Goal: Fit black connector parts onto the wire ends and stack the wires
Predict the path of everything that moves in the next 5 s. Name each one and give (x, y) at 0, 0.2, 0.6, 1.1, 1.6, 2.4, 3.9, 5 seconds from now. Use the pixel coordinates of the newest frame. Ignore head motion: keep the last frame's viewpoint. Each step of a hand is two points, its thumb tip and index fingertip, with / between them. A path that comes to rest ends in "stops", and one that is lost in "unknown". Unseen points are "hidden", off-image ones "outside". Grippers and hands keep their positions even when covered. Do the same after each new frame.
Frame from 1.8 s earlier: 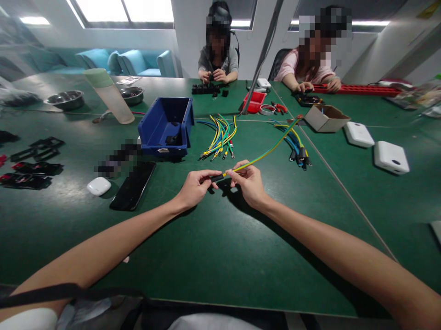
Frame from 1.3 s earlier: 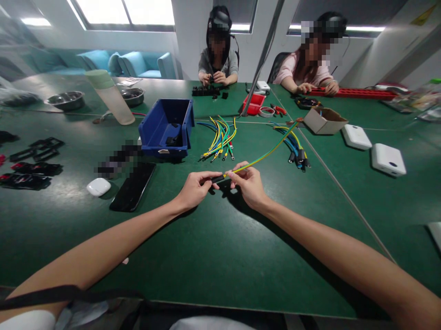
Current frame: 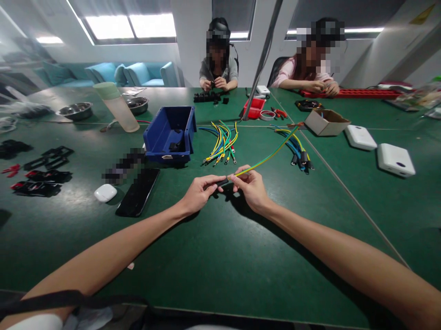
yellow-green wire with red end: (271, 155) (271, 154) (270, 156) (270, 156) (270, 161) (272, 165) stops

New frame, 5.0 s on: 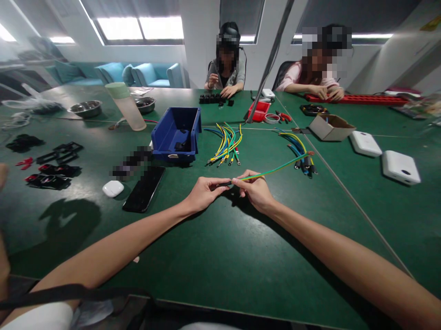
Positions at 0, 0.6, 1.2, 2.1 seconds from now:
yellow-green wire with red end: (275, 170) (273, 164) (267, 165) (302, 152)
black connector sleeve: (228, 184) (226, 184) (228, 185) (305, 179)
left hand: (230, 190)/(232, 180) (230, 190)/(232, 180) (229, 192)/(232, 181) (227, 197)/(233, 194)
right hand: (233, 180)/(240, 183) (233, 180)/(240, 182) (233, 180)/(236, 181) (305, 177)/(305, 173)

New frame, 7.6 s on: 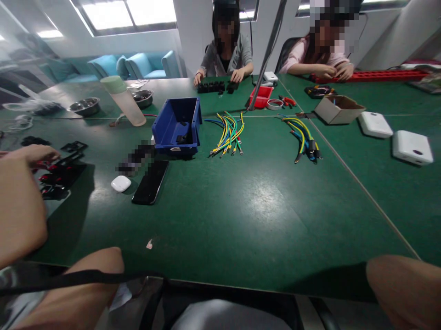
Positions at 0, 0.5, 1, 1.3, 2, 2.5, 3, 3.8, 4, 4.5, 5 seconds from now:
yellow-green wire with yellow end: hidden hidden hidden hidden hidden (241, 128) (249, 127) (258, 142) (264, 144) (264, 143) (261, 143)
black connector sleeve: hidden hidden hidden hidden hidden hidden hidden hidden (178, 133) (180, 136) (187, 153)

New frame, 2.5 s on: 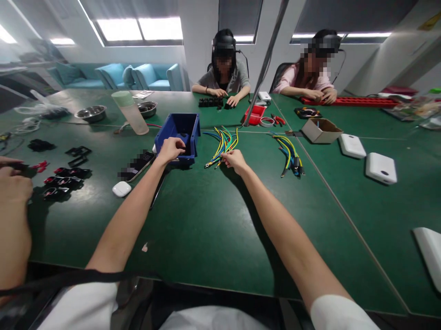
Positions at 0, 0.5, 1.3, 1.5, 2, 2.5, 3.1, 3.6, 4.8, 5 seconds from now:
yellow-green wire with yellow end: (235, 144) (240, 144) (248, 158) (253, 160) (252, 160) (250, 159) (248, 159) (248, 162) (244, 166) (245, 166)
black connector sleeve: hidden hidden hidden (178, 146) (180, 149) (186, 164) (199, 173) (200, 175) (201, 181) (201, 181)
left hand: (185, 152)/(185, 148) (184, 151)/(184, 146) (185, 148)/(184, 146) (184, 147)/(184, 146) (185, 150)/(183, 148) (192, 164)/(189, 163) (204, 176)/(205, 174) (206, 179)/(205, 175) (205, 183)/(207, 181) (205, 183)/(207, 182)
right hand: (221, 155)/(224, 160) (224, 157)/(229, 160) (228, 168)/(233, 166) (230, 165)/(233, 167) (230, 166)/(234, 168) (228, 168)/(232, 169) (225, 170)/(229, 168) (225, 169)/(228, 169) (221, 175)/(227, 172) (221, 175)/(228, 173)

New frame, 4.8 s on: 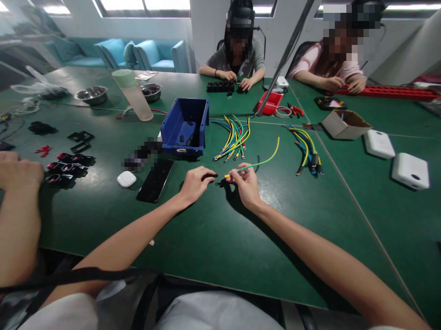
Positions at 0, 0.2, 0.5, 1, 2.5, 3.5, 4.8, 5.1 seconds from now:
yellow-green wire with yellow end: (260, 163) (261, 163) (261, 163) (261, 163) (268, 165) (272, 165) (266, 163) (266, 162)
left hand: (214, 178)/(216, 176) (214, 179)/(217, 178) (216, 181)/(218, 179) (217, 182)/(219, 179) (217, 180)/(218, 176) (220, 181)/(218, 176) stops

